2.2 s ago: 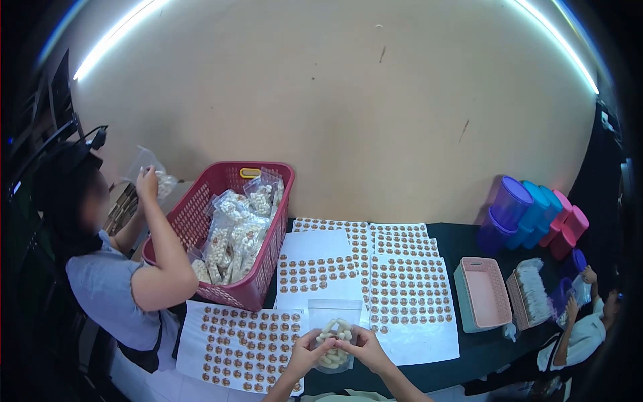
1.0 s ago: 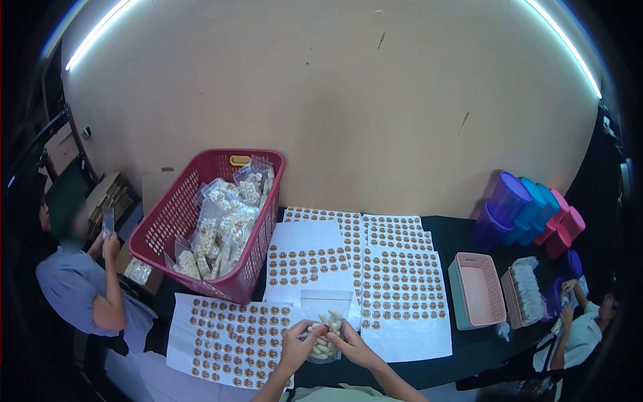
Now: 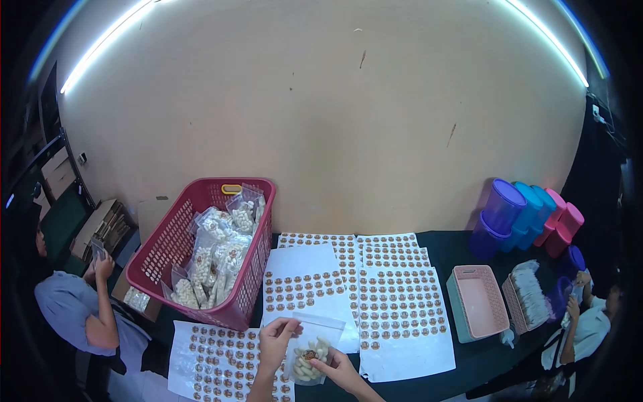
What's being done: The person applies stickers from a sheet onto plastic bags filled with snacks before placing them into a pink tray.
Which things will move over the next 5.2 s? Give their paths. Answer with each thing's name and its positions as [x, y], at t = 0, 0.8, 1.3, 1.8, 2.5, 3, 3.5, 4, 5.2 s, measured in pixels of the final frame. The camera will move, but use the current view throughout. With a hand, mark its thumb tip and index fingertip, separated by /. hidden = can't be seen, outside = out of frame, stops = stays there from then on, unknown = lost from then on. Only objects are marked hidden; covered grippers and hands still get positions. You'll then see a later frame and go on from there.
clear zip bag of white snacks: [312, 354] [318, 362] [288, 355] [293, 356] [327, 350] [283, 342] [274, 343] [309, 354] [226, 274]
left hand: [295, 323]/[299, 323] [312, 348]/[312, 345] [284, 333]/[281, 335] [285, 335]/[285, 336] [320, 346]/[324, 343] [272, 323]/[274, 331] [259, 321]/[264, 330] [296, 328]/[306, 326] [211, 296]/[180, 275]
right hand: [315, 360]/[315, 345] [325, 365]/[328, 350] [301, 363]/[307, 363] [310, 364]/[316, 367] [325, 342]/[333, 340] [296, 352]/[303, 350] [314, 352]/[315, 355] [332, 357]/[319, 360] [348, 383]/[346, 381]

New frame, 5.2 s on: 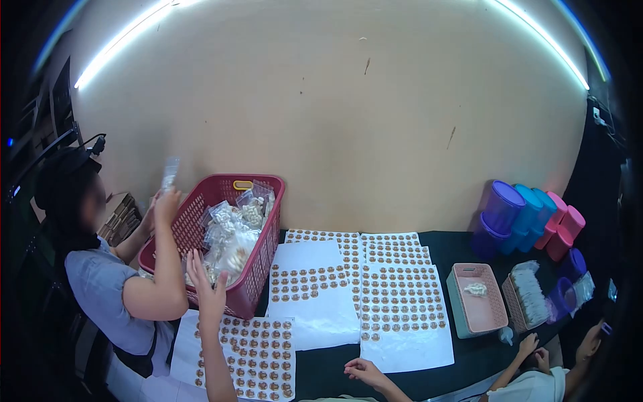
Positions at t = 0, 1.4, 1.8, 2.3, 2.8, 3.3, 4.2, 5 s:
clear zip bag of white snacks: [475, 289] [475, 289] [475, 289] [471, 290] [493, 310] [476, 328] [280, 368] [290, 346]
left hand: [224, 270]/[196, 251] [385, 376]/[376, 365] [384, 374]/[375, 364] [385, 374]/[377, 364] [397, 356]/[395, 349] [470, 333]/[469, 337] [275, 375]/[276, 370] [285, 349]/[287, 344]
right hand: [347, 368]/[346, 367] [471, 307]/[469, 307] [468, 302]/[469, 298] [470, 301]/[473, 291] [503, 307]/[504, 306] [490, 336]/[488, 335] [372, 344]/[378, 337] [373, 341]/[377, 335]

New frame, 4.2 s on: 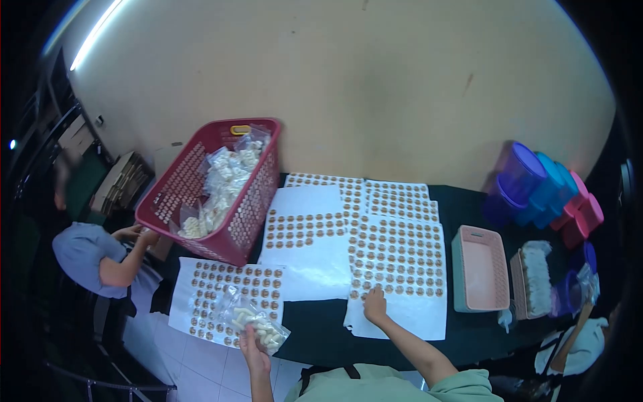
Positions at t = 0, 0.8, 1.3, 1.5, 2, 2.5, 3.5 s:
clear zip bag of white snacks: [253, 322] [266, 299] [266, 298] [270, 302] [339, 297] [385, 308] [385, 329]
round brown sticker: [365, 295] [365, 295] [366, 296] [365, 295] [359, 309] [390, 316] [386, 331]
left hand: [248, 328]/[251, 323] [261, 302]/[265, 296] [263, 303]/[265, 297] [267, 305]/[268, 299] [335, 302]/[338, 293] [381, 318]/[380, 307] [388, 340]/[382, 327]
right hand: [362, 302]/[370, 295] [363, 299]/[369, 294] [367, 295]/[371, 295] [366, 295]/[368, 294] [366, 307]/[369, 302] [397, 317]/[403, 309] [391, 327]/[394, 319]

